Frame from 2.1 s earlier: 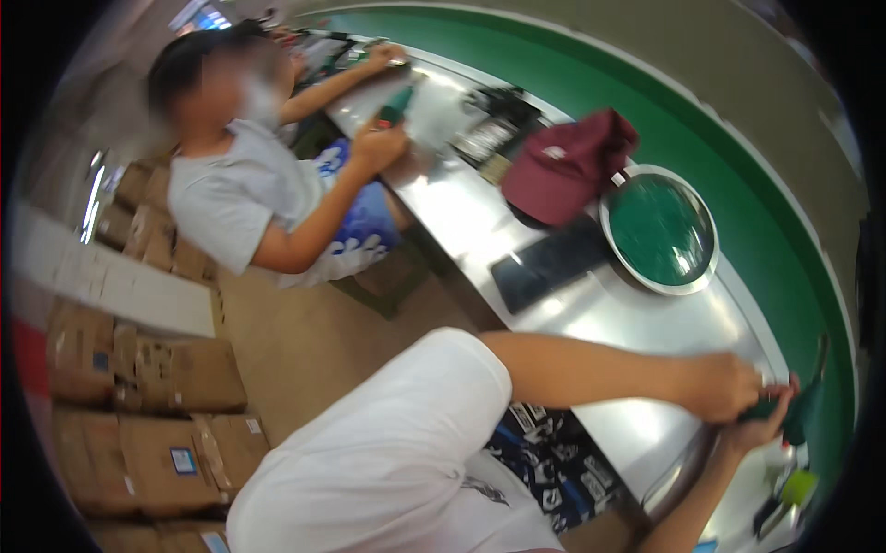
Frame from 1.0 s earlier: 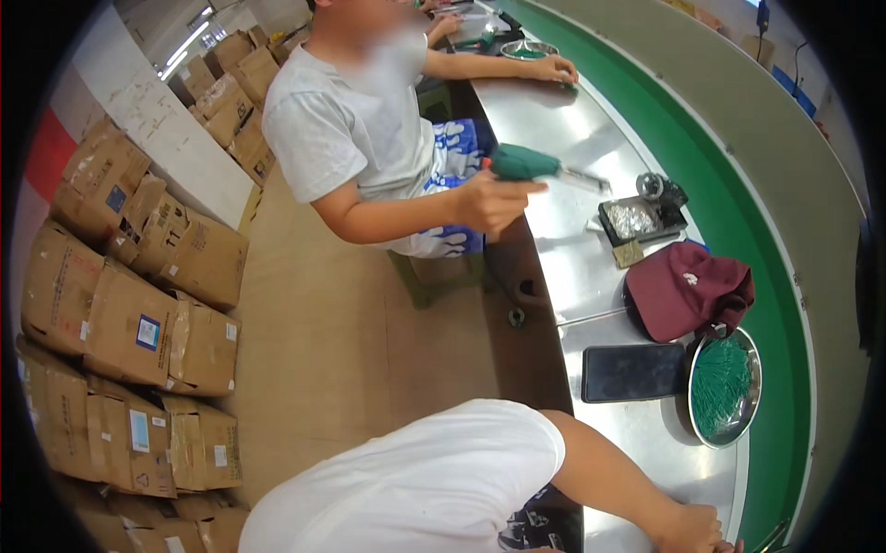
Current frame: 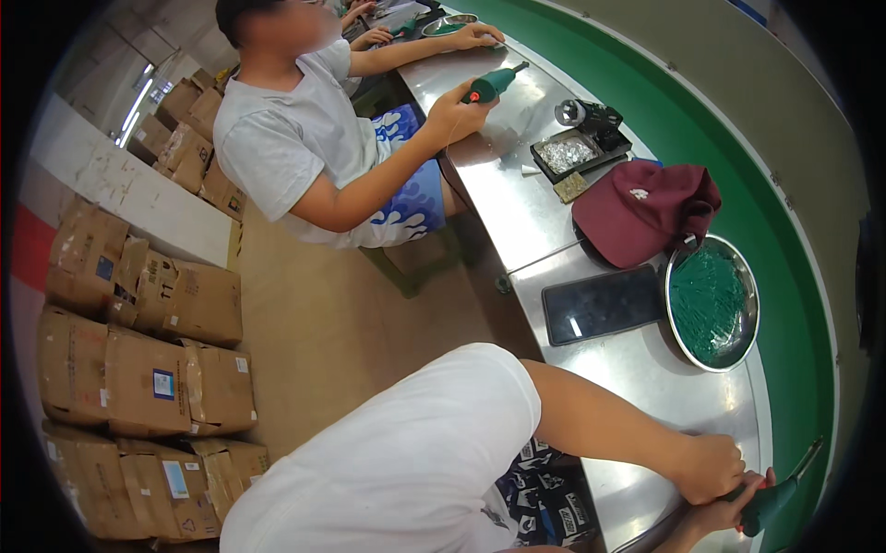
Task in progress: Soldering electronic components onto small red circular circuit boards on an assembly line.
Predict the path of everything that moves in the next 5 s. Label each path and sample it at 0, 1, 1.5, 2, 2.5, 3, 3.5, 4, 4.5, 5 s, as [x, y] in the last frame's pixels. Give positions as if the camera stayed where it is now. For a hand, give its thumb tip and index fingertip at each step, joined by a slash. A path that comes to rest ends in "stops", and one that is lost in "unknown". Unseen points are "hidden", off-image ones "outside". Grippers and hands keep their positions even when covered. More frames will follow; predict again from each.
green soldering gun with orange trigger: [768, 503] [776, 500] [774, 512] [773, 500] [775, 501] [769, 502] [772, 499] [774, 498] [774, 494] [791, 458]

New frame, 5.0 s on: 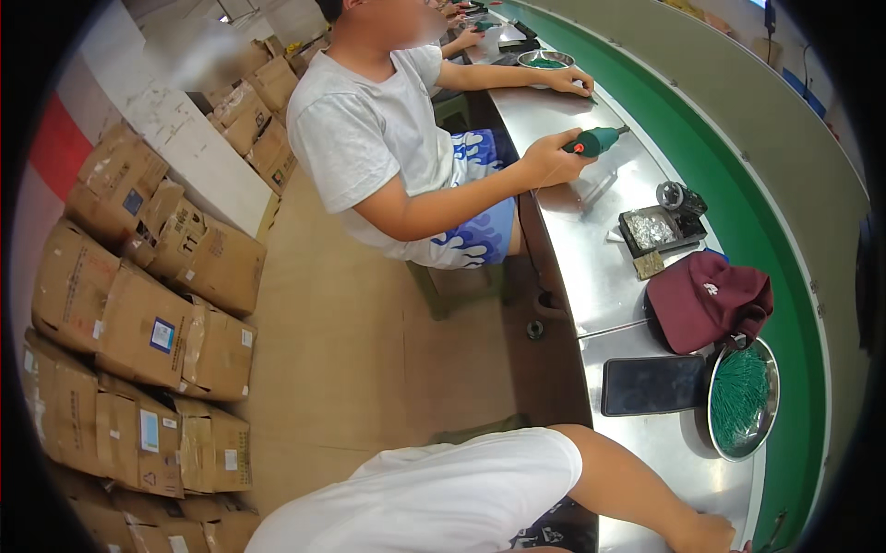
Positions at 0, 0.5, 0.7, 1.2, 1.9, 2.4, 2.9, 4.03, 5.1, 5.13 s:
green soldering gun with orange trigger: [770, 543] [771, 538] hidden hidden hidden hidden outside outside hidden hidden
right hand: outside/[747, 548] [750, 552]/outside unknown

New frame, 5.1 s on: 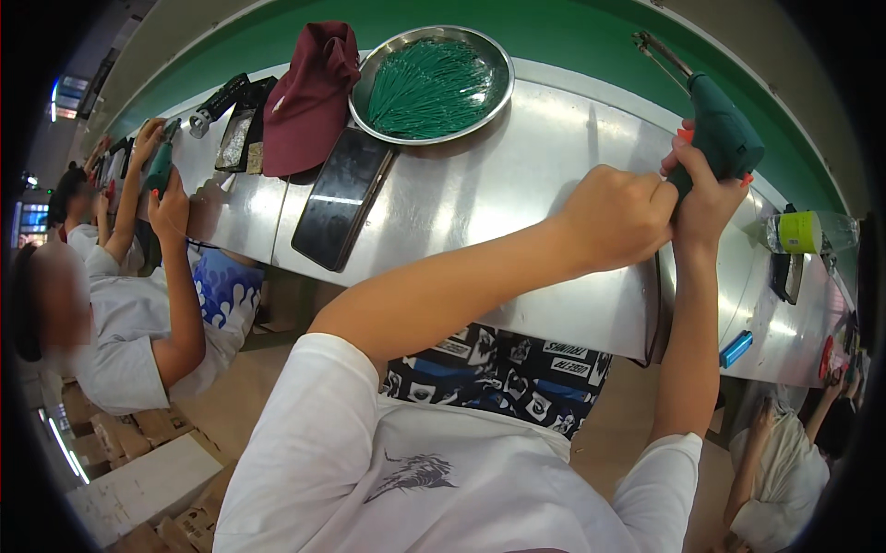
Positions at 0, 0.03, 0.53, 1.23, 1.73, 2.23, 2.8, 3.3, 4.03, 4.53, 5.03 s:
green soldering gun with orange trigger: [718, 126] [720, 126] [711, 122] [727, 125] [729, 140] [732, 146] [726, 147] [726, 149] stops
short green wire: hidden hidden hidden outside [561, 6] [556, 29] [562, 16] stops
left hand: [660, 221]/[652, 213] [660, 220]/[652, 213] [452, 53]/[442, 44] [478, 4]/outside [556, 16]/[553, 17] [570, 31]/[567, 33] [561, 24]/[556, 30] [560, 26]/[558, 31] [565, 25]/[560, 29] [569, 25]/[564, 31] [575, 24]/[565, 21]
right hand: [679, 141]/[686, 126] [680, 140]/[687, 126] [675, 132]/[680, 120] [705, 144]/[687, 115] [695, 165]/[685, 124] [693, 175]/[684, 128] [686, 176]/[678, 132] [687, 176]/[678, 131] [689, 180]/[681, 133] stops

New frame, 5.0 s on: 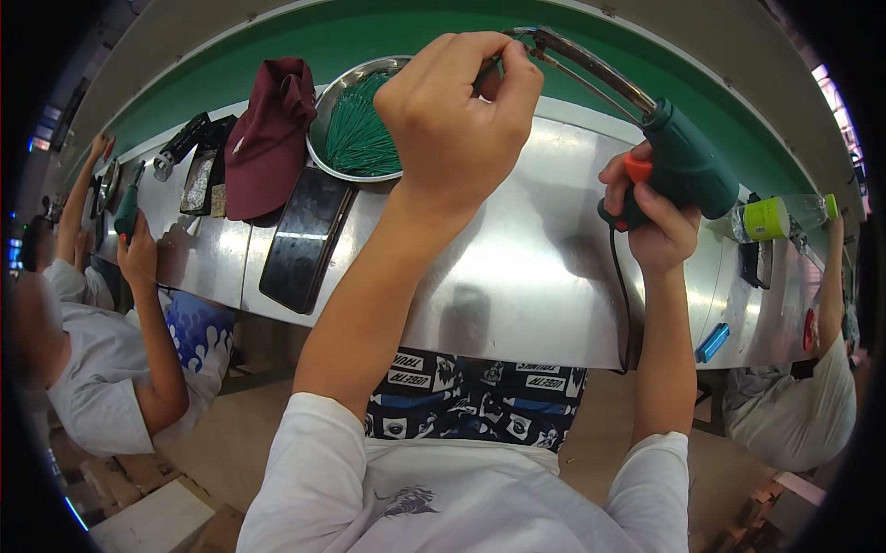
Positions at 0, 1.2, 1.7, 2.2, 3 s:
green soldering gun with orange trigger: [684, 158] hidden hidden hidden [723, 150]
left hand: [519, 47]/[509, 45] [522, 49]/[509, 48] [517, 52]/[511, 55] [517, 54]/[513, 59] [470, 84]/[469, 83]

